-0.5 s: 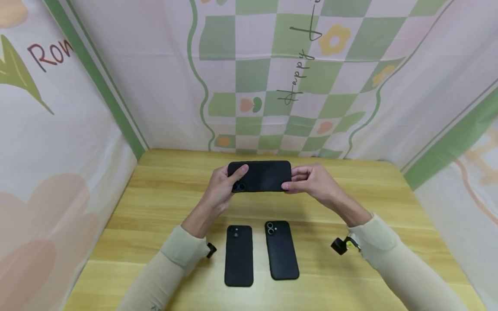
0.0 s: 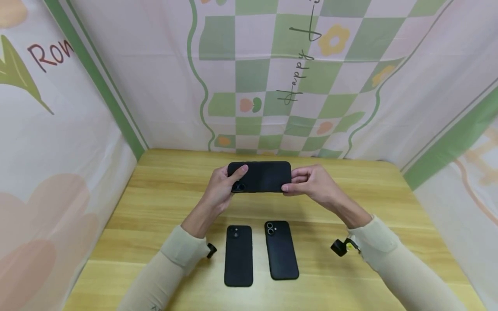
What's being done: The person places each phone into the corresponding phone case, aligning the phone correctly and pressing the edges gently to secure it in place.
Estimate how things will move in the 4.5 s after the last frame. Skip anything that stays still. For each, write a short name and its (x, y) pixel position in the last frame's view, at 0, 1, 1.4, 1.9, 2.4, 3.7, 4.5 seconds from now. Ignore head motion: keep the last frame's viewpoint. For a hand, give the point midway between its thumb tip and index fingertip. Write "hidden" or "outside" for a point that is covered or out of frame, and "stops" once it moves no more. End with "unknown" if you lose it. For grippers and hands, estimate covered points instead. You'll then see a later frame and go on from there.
phone in a black case: (260, 176) (261, 174) (259, 171) (266, 184) (273, 187) (268, 195) (267, 196)
left hand: (257, 168) (260, 165) (261, 164) (271, 173) (280, 176) (275, 188) (271, 187)
right hand: (295, 183) (295, 185) (289, 186) (285, 183) (289, 186) (283, 197) (285, 198)

